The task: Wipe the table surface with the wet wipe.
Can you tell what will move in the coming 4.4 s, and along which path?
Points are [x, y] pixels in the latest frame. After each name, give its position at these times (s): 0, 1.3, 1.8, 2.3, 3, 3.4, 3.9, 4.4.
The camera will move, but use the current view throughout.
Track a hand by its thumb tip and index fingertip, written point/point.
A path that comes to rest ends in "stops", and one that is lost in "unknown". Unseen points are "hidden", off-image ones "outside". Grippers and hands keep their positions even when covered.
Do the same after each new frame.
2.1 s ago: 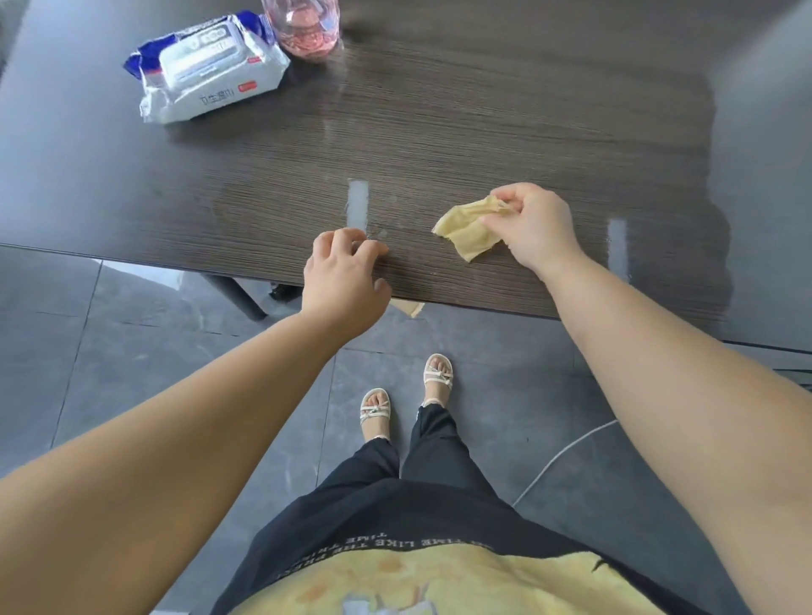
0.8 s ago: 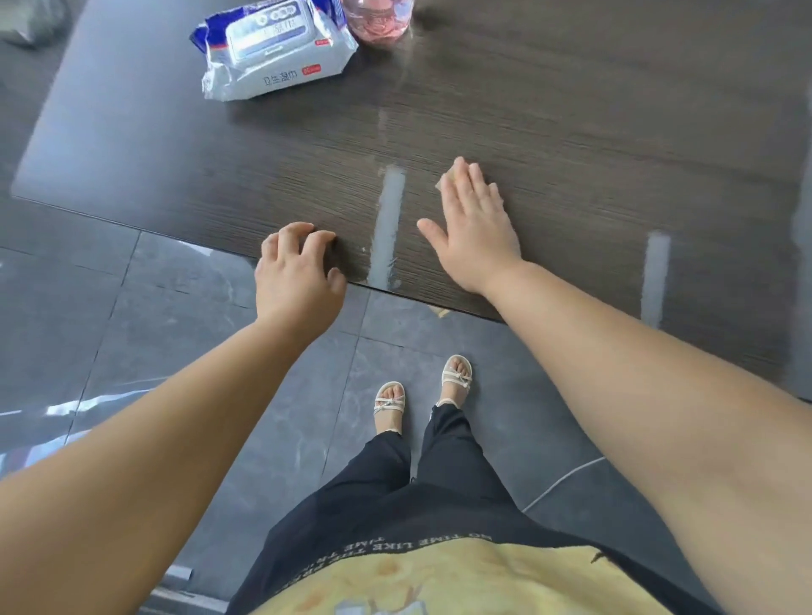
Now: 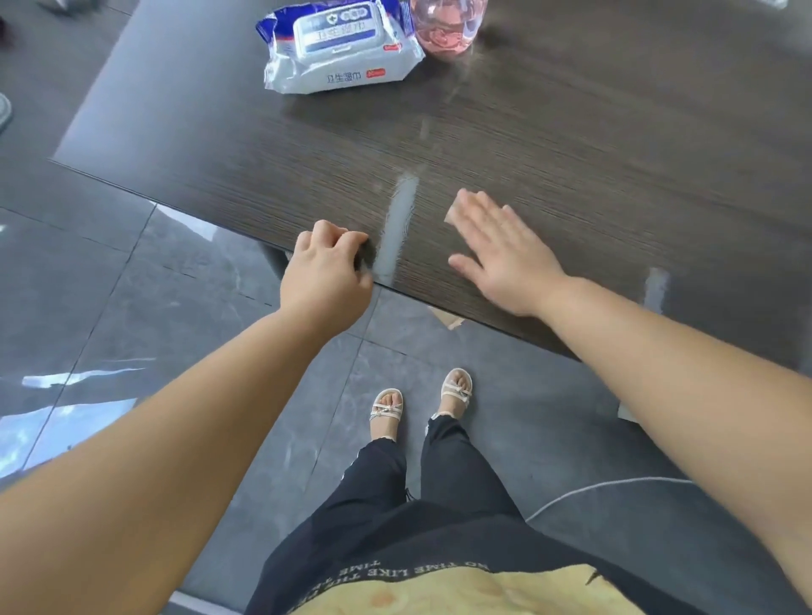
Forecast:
yellow-stained wet wipe: [462, 214] hidden hidden hidden [636, 233] [615, 204] [590, 168] hidden
left hand: [359, 263]/[360, 226] [434, 280]/[438, 249] [562, 298]/[571, 269] [584, 264]/[585, 235] [571, 220]/[577, 201] [564, 189]/[568, 172] [558, 121]/[563, 115] [594, 99]/[593, 91]
right hand: [446, 255]/[452, 204] [426, 325]/[446, 280] [560, 319]/[593, 281] [635, 282]/[683, 257] [621, 263]/[633, 218] [565, 253]/[565, 202] [584, 208]/[581, 162] [612, 121]/[616, 80]

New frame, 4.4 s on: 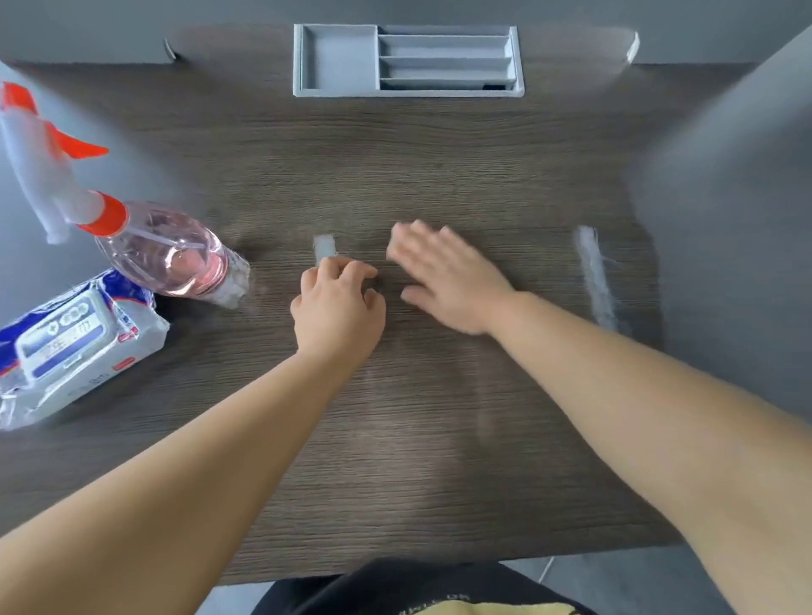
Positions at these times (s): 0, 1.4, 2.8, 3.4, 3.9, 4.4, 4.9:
yellow-stained wet wipe: hidden [616, 211] [650, 445] [499, 494] [283, 474] hidden hidden
left hand: [367, 287]/[370, 266] [512, 338]/[512, 307] [530, 463]/[526, 419] [379, 473]/[372, 426] [190, 514]/[180, 467] [147, 509]/[163, 474] [79, 520]/[105, 492]
right hand: [402, 284]/[392, 235] [593, 232]/[609, 197] [634, 491]/[640, 434] [479, 553]/[497, 486] [265, 543]/[282, 454] [186, 507]/[171, 440] [169, 564]/[135, 503]

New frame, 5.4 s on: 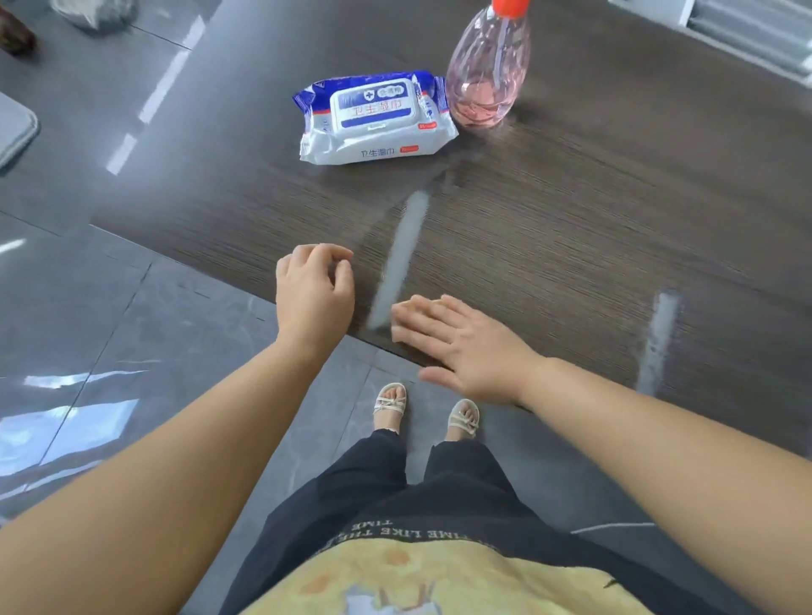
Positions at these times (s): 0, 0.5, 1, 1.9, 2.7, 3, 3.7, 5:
yellow-stained wet wipe: hidden [493, 281] [570, 215] [533, 151] [519, 37] [542, 21] [513, 139] hidden
left hand: [336, 260]/[346, 255] [388, 280]/[381, 265] [437, 257]/[437, 234] [497, 197]/[486, 171] [516, 186]/[502, 138] [512, 185]/[504, 135] [462, 209]/[471, 191] [405, 280]/[410, 261]
right hand: [413, 370]/[398, 323] [489, 328]/[487, 274] [554, 242]/[565, 204] [539, 194]/[523, 149] [527, 65]/[516, 29] [543, 52]/[538, 13] [521, 178]/[513, 127] [416, 294]/[423, 248]

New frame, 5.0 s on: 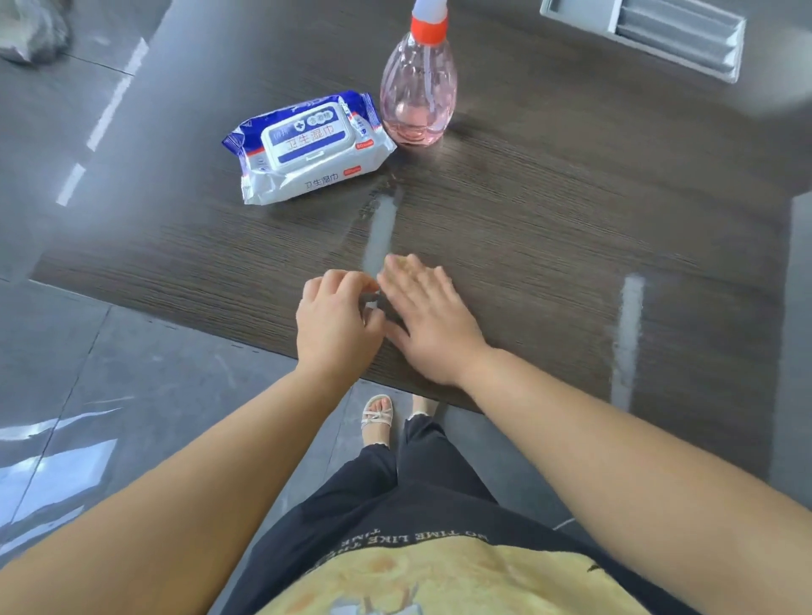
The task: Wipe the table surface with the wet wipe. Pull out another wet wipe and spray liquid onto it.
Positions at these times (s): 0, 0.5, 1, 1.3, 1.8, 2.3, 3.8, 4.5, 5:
yellow-stained wet wipe: hidden [458, 339] [579, 390] [576, 385] [571, 375] [565, 366] [433, 289] [430, 289] [382, 252]
left hand: [366, 304]/[370, 285] [450, 333]/[455, 318] [550, 410]/[557, 384] [573, 435]/[582, 388] [573, 430]/[590, 384] [490, 388]/[491, 349] [421, 277]/[409, 266] [417, 270]/[412, 252] [383, 241]/[370, 251]
right hand: [380, 317]/[383, 269] [441, 393]/[444, 351] [571, 436]/[577, 387] [677, 444]/[719, 419] [651, 458]/[685, 420] [546, 399]/[576, 354] [449, 282]/[453, 288] [441, 286]/[449, 289] [386, 224]/[368, 246]

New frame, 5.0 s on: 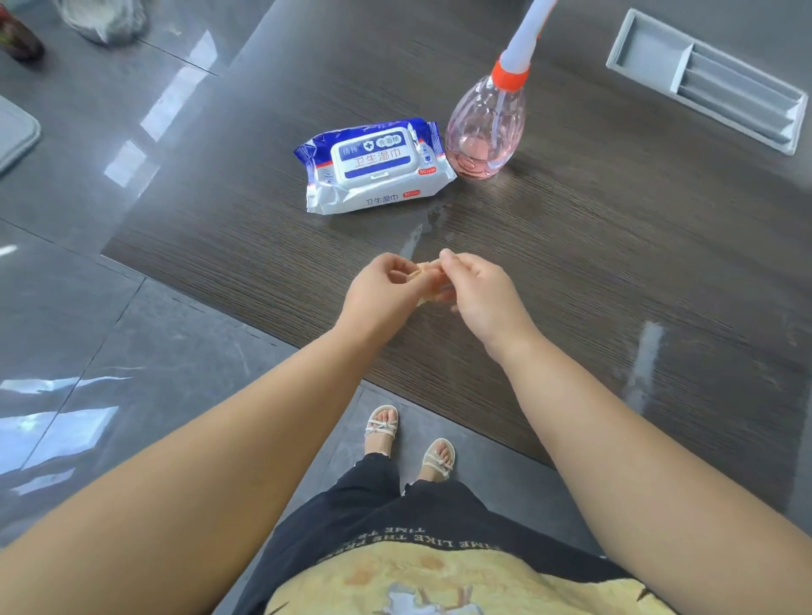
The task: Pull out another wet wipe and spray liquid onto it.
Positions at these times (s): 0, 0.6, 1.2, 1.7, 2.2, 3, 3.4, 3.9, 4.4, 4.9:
yellow-stained wet wipe: [433, 276] [328, 264] stops
blue and white wet wipe pack: [376, 166] [363, 169] [378, 180] [378, 182] [379, 179] [383, 179] [371, 180] [374, 188] [372, 192] [374, 185]
left hand: [438, 267]/[422, 274] [329, 227]/[320, 204] [361, 179]/[331, 144] [369, 175]/[350, 174] [413, 148]/[378, 161] [354, 133]/[339, 132] [317, 152]/[315, 161] [323, 160]/[326, 169] [325, 162]/[326, 171] [318, 159]/[318, 168]
right hand: [443, 251]/[422, 270] [383, 169]/[379, 132] [376, 139]/[386, 153] [409, 103]/[415, 88] [411, 121]/[396, 122] [396, 171]/[394, 153] [354, 158]/[367, 154] [345, 163]/[372, 164] [347, 165]/[369, 170] [378, 156]/[379, 154]

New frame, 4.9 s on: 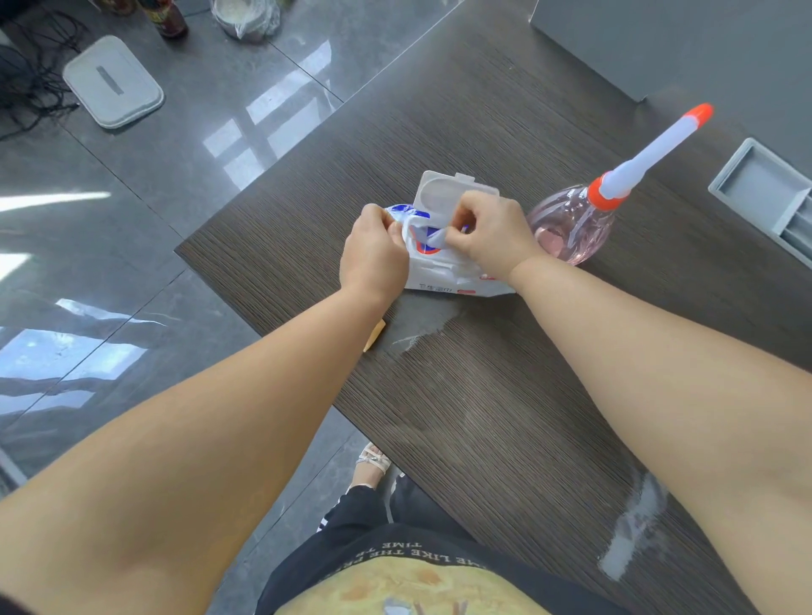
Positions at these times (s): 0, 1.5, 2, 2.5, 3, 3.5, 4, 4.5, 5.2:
blue and white wet wipe pack: [438, 254] [439, 237] [432, 237] stops
white wet wipe: [438, 238] [502, 230] [516, 281] [535, 325] [553, 357] [522, 383] [515, 391] [524, 378] [526, 383]
left hand: [392, 220]/[390, 229] [436, 211]/[432, 219] [526, 261]/[526, 273] [521, 296]/[514, 307] [530, 312]/[527, 303] [529, 353]/[539, 348] [507, 357]/[526, 358] [490, 360]/[496, 318] [473, 391]/[489, 325]
right hand: [450, 230]/[451, 228] [498, 195]/[502, 196] [500, 260]/[504, 242] [548, 317]/[558, 295] [590, 364]/[618, 376] [524, 389]/[560, 378] [553, 423]/[570, 411] [580, 403]/[608, 418] [573, 414]/[590, 371]

